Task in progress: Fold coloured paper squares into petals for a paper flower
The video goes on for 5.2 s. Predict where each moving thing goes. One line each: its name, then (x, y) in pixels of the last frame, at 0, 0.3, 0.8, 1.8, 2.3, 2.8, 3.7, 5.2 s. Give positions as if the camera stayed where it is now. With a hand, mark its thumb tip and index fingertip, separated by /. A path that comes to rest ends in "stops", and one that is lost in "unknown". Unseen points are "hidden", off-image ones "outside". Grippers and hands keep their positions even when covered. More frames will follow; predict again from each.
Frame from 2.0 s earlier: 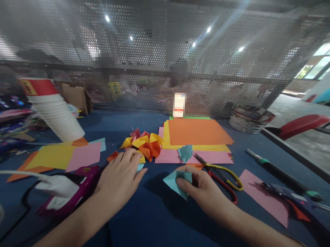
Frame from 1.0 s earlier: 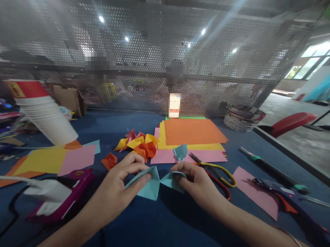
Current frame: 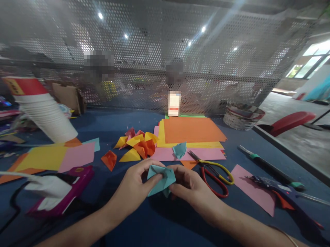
light blue folded paper petal: (168, 191) (171, 178) (166, 181) (167, 190) (165, 184) (162, 189) (163, 186) (163, 194)
light blue folded paper petal: (160, 179) (159, 179) (158, 181) (162, 190) (160, 184) (157, 191) (159, 187) (160, 195)
left hand: (163, 174)/(165, 171) (164, 172)/(164, 174) (164, 174)/(161, 173) (166, 178)/(166, 183) (163, 174)/(164, 178) (159, 185)/(166, 181) (162, 173)/(164, 178) (164, 179)/(164, 187)
right hand: (166, 185)/(164, 175) (168, 172)/(163, 172) (170, 175)/(159, 176) (173, 182)/(169, 181) (168, 184)/(170, 186) (166, 188)/(166, 186) (169, 178)/(173, 181) (170, 181)/(163, 184)

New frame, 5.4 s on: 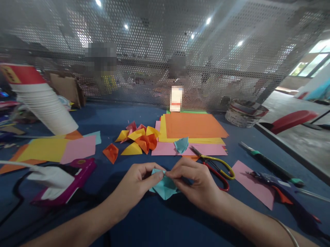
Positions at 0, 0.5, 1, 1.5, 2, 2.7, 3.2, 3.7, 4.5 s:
light blue folded paper petal: (167, 185) (166, 190) (164, 192) (167, 194) (169, 193) (170, 197) (168, 171) (168, 186) (168, 185)
light blue folded paper petal: (164, 186) (163, 190) (163, 193) (166, 195) (168, 194) (170, 198) (165, 172) (166, 187) (165, 186)
left hand: (168, 171)/(166, 181) (166, 175)/(167, 180) (162, 175)/(166, 182) (160, 180)/(163, 186) (162, 177)/(165, 185) (163, 182)/(163, 193) (160, 163)/(160, 168) (166, 173)/(171, 170) (166, 171)/(169, 172)
right hand: (174, 176)/(167, 180) (177, 182)/(165, 179) (170, 177)/(170, 181) (175, 179)/(172, 189) (172, 176)/(170, 178) (175, 181)/(174, 194) (169, 179)/(173, 172) (175, 179)/(176, 182) (173, 172)/(176, 178)

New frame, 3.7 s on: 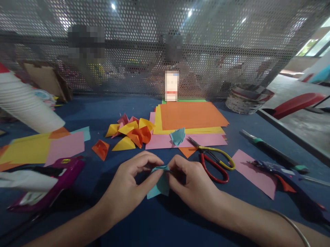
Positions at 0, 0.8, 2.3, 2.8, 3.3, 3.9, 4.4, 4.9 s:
light blue folded paper petal: (161, 183) (161, 182) (163, 189) (162, 194) (161, 188) (161, 184) (159, 185) (159, 188)
light blue folded paper petal: (159, 184) (159, 183) (161, 190) (160, 195) (160, 189) (159, 185) (156, 186) (156, 189)
left hand: (159, 168)/(164, 166) (160, 167)/(163, 167) (160, 171)/(158, 178) (158, 174)/(158, 184) (154, 172)/(152, 180) (160, 175)/(164, 171) (161, 168)/(161, 171) (160, 171)/(160, 180)
right hand: (170, 174)/(171, 177) (168, 168)/(171, 173) (169, 170)/(163, 169) (166, 175)/(165, 181) (163, 176)/(163, 171) (172, 174)/(169, 177) (168, 173)/(163, 175) (168, 176)/(160, 179)

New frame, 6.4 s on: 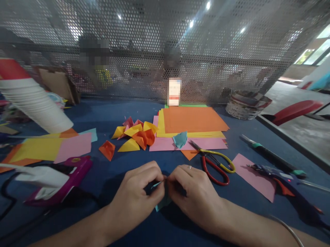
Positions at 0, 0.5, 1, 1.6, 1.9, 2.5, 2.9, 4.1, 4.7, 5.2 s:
light blue folded paper petal: (163, 198) (163, 195) (164, 180) (179, 151) (182, 150) (183, 145) (186, 142) stops
light blue folded paper petal: (162, 199) (161, 196) (163, 180) (178, 151) (181, 150) (183, 145) (185, 142) stops
orange folded paper petal: (107, 150) (107, 150) (107, 150) (107, 150) (107, 150) (115, 148) (120, 146) (175, 168) (171, 172) (170, 178)
orange folded paper petal: (140, 141) (140, 141) (140, 141) (140, 141) (140, 141) (140, 141) (140, 141) (143, 139) (143, 149) (142, 153)
left hand: (158, 179)/(160, 189) (161, 175)/(161, 184) (164, 168)/(165, 170) (156, 163)/(162, 160) (156, 165)/(162, 165) (111, 151)/(125, 140) (109, 143)/(114, 147) (142, 137)/(149, 130) (143, 142)/(141, 145) (141, 142)/(141, 144)
right hand: (173, 179)/(172, 188) (172, 175)/(170, 183) (176, 167)/(174, 172) (191, 145)/(187, 150) (193, 144)/(190, 147) (192, 139)/(191, 142) (184, 150)/(182, 154) (183, 162)/(175, 159) (180, 166)/(172, 164) (180, 169)/(171, 168)

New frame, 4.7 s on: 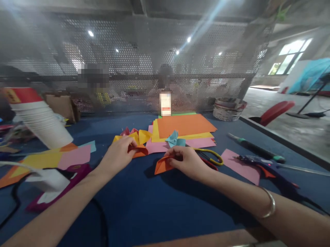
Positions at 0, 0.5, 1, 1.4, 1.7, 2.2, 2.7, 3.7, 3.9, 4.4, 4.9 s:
orange folded paper petal: (163, 165) (162, 169) (160, 177) (162, 178) (159, 177) (160, 173) (156, 175) stops
orange folded paper petal: (140, 151) (138, 153) (156, 162) (159, 169) (155, 172) (156, 169) (153, 172) stops
left hand: (139, 145)/(137, 147) (137, 143)/(137, 145) (156, 157)/(158, 160) (163, 168)/(165, 167) (159, 166)/(165, 155) (162, 166)/(164, 159) (157, 168)/(161, 166) (160, 162)/(161, 164) (161, 161)/(161, 161) stops
right hand: (172, 161)/(165, 160) (172, 163)/(164, 162) (171, 168)/(164, 168) (172, 168)/(170, 166) (162, 169)/(168, 165) (163, 166)/(171, 169) (163, 169)/(165, 170) (165, 168)/(165, 170) (164, 165)/(163, 161) (164, 165)/(165, 163) (163, 165)/(169, 162)

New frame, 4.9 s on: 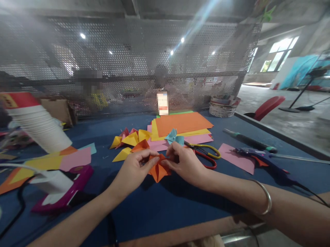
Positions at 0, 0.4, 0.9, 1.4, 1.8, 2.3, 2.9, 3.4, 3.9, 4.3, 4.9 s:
orange folded paper petal: (159, 169) (159, 170) (160, 170) (158, 172) (160, 172) (162, 175) (159, 164) (160, 171) (160, 168) (160, 167) (162, 172)
orange folded paper petal: (156, 168) (156, 169) (156, 169) (155, 171) (157, 172) (159, 175) (154, 164) (157, 170) (157, 167) (157, 166) (159, 172)
left hand: (160, 158)/(162, 157) (160, 158)/(163, 158) (160, 159)/(161, 161) (161, 162)/(160, 160) (160, 160)/(161, 162) (158, 162)/(159, 166) (151, 155)/(153, 148) (160, 163)/(163, 160) (160, 156)/(160, 157) (161, 157)/(161, 162) (159, 162)/(159, 166)
right hand: (163, 160)/(169, 158) (163, 160)/(165, 159) (168, 160)/(164, 164) (165, 163)/(163, 163) (165, 160)/(166, 164) (172, 165)/(170, 168) (162, 164)/(167, 165) (166, 163)/(166, 164) (167, 161)/(163, 162) (167, 159)/(163, 157) (168, 162)/(159, 166)

